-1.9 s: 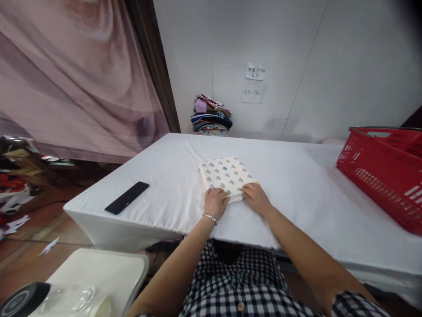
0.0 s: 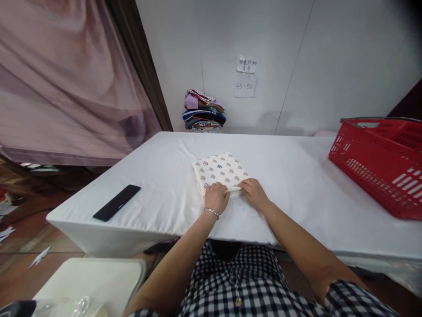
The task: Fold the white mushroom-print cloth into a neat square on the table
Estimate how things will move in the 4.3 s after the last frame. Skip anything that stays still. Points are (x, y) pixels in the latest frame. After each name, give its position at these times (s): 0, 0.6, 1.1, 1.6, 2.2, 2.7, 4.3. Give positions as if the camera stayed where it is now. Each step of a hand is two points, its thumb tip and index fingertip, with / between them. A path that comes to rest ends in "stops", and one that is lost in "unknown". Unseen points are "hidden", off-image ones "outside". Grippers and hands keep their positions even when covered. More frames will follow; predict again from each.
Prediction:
left hand: (228, 193)/(226, 193) (223, 198)/(226, 193) (223, 195)/(225, 194) (224, 200)/(227, 198) (223, 188)/(221, 179) (223, 185)/(220, 178) (203, 177)/(193, 175)
right hand: (243, 188)/(237, 186) (244, 191)/(237, 187) (247, 190)/(238, 184) (250, 189)/(241, 187) (244, 186)/(235, 183) (224, 176)/(226, 168) (237, 172)/(242, 170)

